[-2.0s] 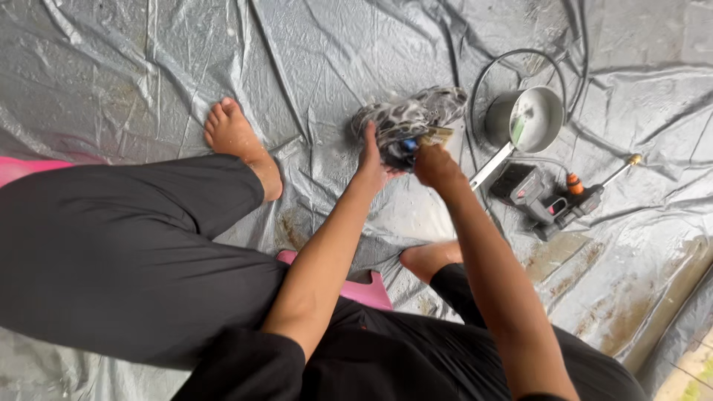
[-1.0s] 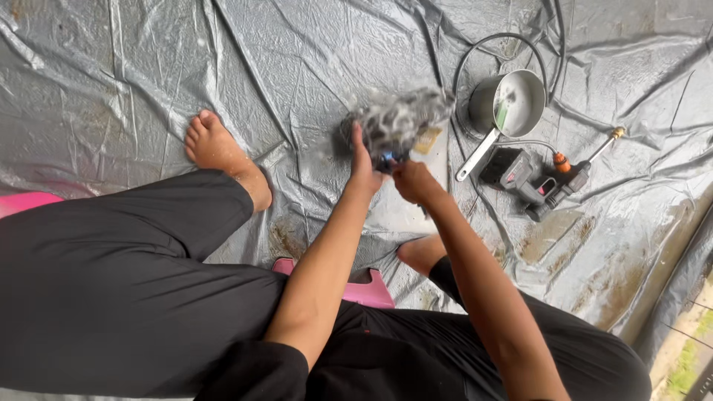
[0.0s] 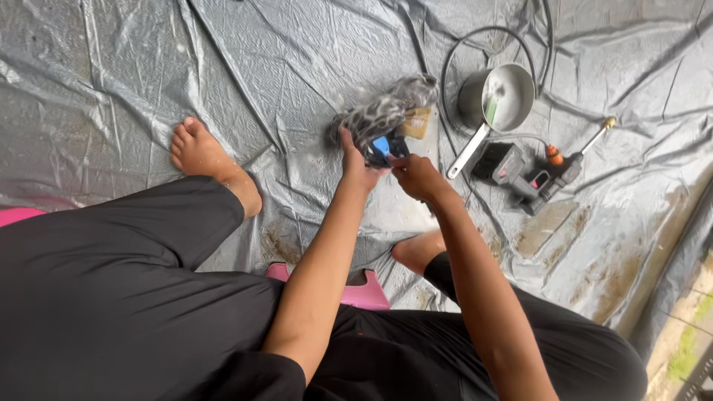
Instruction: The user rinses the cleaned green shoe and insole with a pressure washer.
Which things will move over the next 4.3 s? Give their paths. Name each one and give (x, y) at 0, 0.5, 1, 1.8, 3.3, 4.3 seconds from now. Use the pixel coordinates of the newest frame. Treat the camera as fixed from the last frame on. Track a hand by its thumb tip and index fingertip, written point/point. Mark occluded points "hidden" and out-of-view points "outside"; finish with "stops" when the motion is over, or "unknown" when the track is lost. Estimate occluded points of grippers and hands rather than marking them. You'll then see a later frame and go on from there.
soapy black shoe with tan tongue: (385, 118) (383, 113) (382, 117) (386, 121) (394, 133) (394, 132)
blue scrub brush: (384, 150) (385, 157) (486, 111) (420, 157) (399, 172) (394, 167)
left hand: (341, 124)/(368, 136) (338, 115)/(365, 129) (343, 123)/(369, 135) (356, 131)/(377, 140) (359, 135)/(379, 142) (361, 130)/(382, 147)
right hand: (397, 168)/(391, 172) (407, 177)/(404, 181) (509, 141)/(495, 124) (446, 181)/(439, 174) (416, 192)/(415, 189) (408, 187)/(405, 186)

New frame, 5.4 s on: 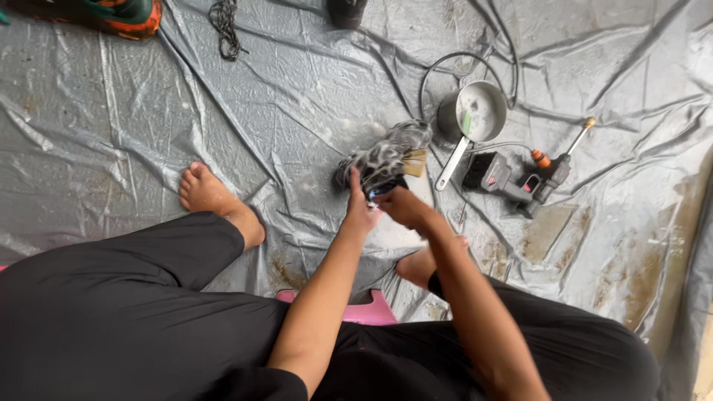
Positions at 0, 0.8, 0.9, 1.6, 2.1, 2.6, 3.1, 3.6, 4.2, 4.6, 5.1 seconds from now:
blue scrub brush: (374, 193) (376, 178) (377, 182) (403, 200) (396, 188) (411, 190) (386, 192) (409, 186) (387, 177) (387, 180) (420, 176)
right hand: (379, 206)/(376, 209) (386, 198)/(383, 195) (391, 201)/(385, 196) (422, 221)/(417, 223) (410, 207)/(409, 207) (430, 203)/(425, 202) (404, 203)/(406, 198) (427, 193)/(423, 190) (407, 193)/(406, 190) (403, 195)/(402, 193) (439, 183)/(436, 181)

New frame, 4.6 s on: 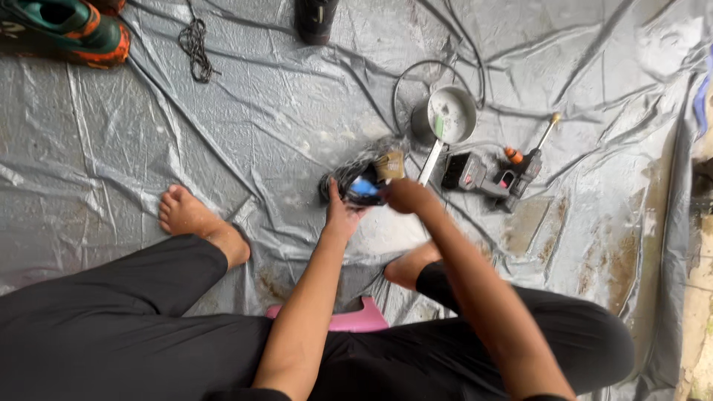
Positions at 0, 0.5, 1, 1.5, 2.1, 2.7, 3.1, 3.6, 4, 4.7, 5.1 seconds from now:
soapy black shoe with tan tongue: (364, 172) (366, 174) (372, 179) (370, 182) (376, 183) (374, 189) (379, 187) (376, 184) (380, 178) (351, 166) (341, 159)
blue scrub brush: (368, 188) (399, 182) (373, 201) (375, 203) (370, 212) (385, 205) (382, 208) (379, 204) (376, 192) (362, 174) (359, 163)
left hand: (334, 176)/(354, 185) (333, 174)/(353, 185) (347, 179)/(358, 192) (340, 179)/(358, 187) (344, 178)/(354, 194) (340, 178)/(354, 195) (343, 178)/(356, 195) (354, 201)/(356, 217) (356, 183)/(353, 178) (345, 150)/(335, 143) (315, 174)/(316, 135)
right hand: (384, 201)/(384, 199) (418, 187)/(416, 186) (382, 208)/(389, 205) (389, 214)/(391, 214) (372, 214)/(381, 223) (390, 220)/(395, 219) (397, 219)/(398, 220) (388, 220)/(393, 208) (388, 206)/(393, 207) (362, 176)/(361, 174) (364, 167)/(363, 164)

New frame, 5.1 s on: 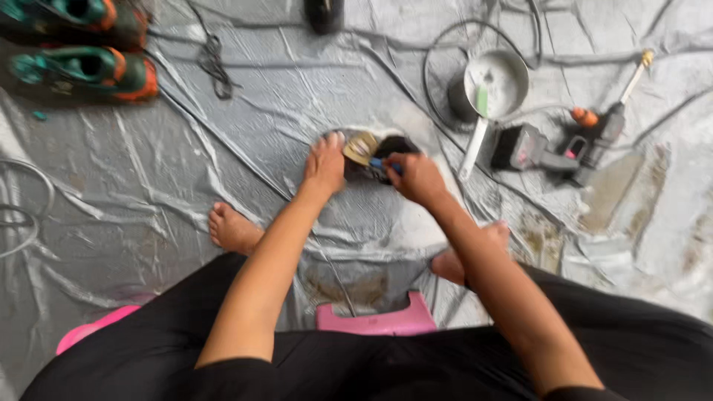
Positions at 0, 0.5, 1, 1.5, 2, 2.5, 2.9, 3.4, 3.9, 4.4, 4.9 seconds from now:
soapy black shoe with tan tongue: (368, 157) (380, 159) (376, 162) (380, 161) (373, 164) (381, 159) stops
blue scrub brush: (383, 164) (396, 169) (380, 170) (397, 149) (378, 161) (402, 141) (392, 153) (387, 167) (389, 166) (387, 162) (395, 152)
left hand: (343, 178)/(338, 136) (360, 199)/(339, 153) stops
right hand: (389, 168)/(388, 165) (415, 162)/(431, 166) (384, 174)/(392, 171) (417, 145)/(431, 141) (376, 169)/(389, 163) (411, 135)/(429, 136) (396, 146)/(412, 145) (402, 142)/(415, 141) (406, 157)/(420, 155) (390, 160)/(407, 157) (396, 148)/(415, 147)

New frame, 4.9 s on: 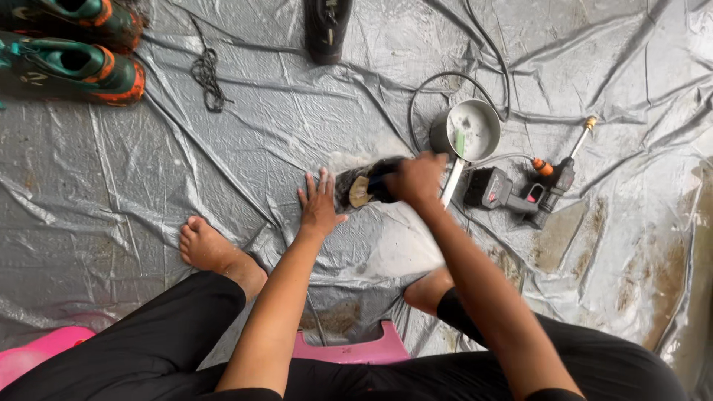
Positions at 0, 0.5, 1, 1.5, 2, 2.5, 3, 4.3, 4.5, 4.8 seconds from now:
soapy black shoe with tan tongue: (369, 185) (367, 184) (371, 182) (369, 183) (374, 183) (370, 183) (372, 183) (388, 202) stops
blue scrub brush: (384, 178) (380, 183) (392, 174) (375, 188) (393, 182) (385, 177) (389, 176) (484, 143) (484, 146) (457, 164)
left hand: (345, 217)/(331, 175) (346, 217)/(331, 174) (347, 216)/(332, 172) (347, 217)/(332, 174) (348, 217)/(333, 172) (348, 216)/(332, 172) (350, 216)/(332, 173) (379, 226)/(388, 202) (388, 213)/(380, 206) (378, 242)/(376, 231)
right hand: (386, 175)/(404, 176) (379, 186)/(395, 185) (401, 174)/(422, 169) (375, 192)/(390, 191) (410, 167)/(428, 167) (398, 175)/(410, 168) (405, 177)/(416, 176) (491, 161)/(493, 168) (496, 161)/(499, 168) (474, 193)/(469, 191)

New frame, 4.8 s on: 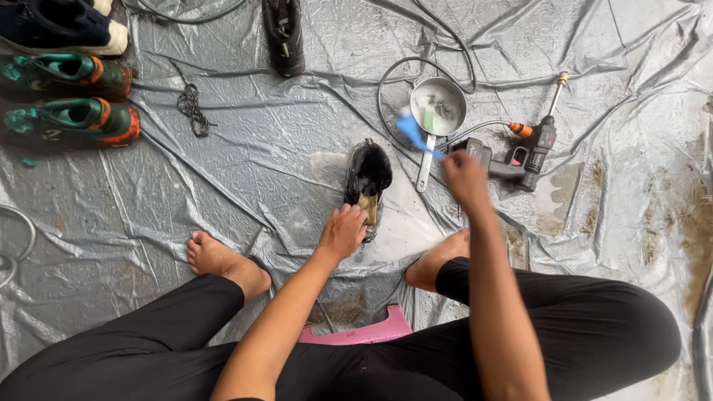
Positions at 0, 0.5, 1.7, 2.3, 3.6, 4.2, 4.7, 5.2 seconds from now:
blue scrub brush: (419, 138) (366, 191) (349, 190) (355, 194) (350, 197) (352, 187) (352, 193) (360, 203)
left hand: (367, 228)/(364, 219) (359, 169)/(355, 151) (334, 178)/(333, 158) stops
right hand: (440, 160)/(438, 161) (374, 204)/(372, 202) (359, 211)/(359, 207) (368, 214)/(368, 213) (365, 215)/(364, 213) (362, 200)/(363, 197) (359, 209)/(358, 205) (374, 224)/(373, 223)

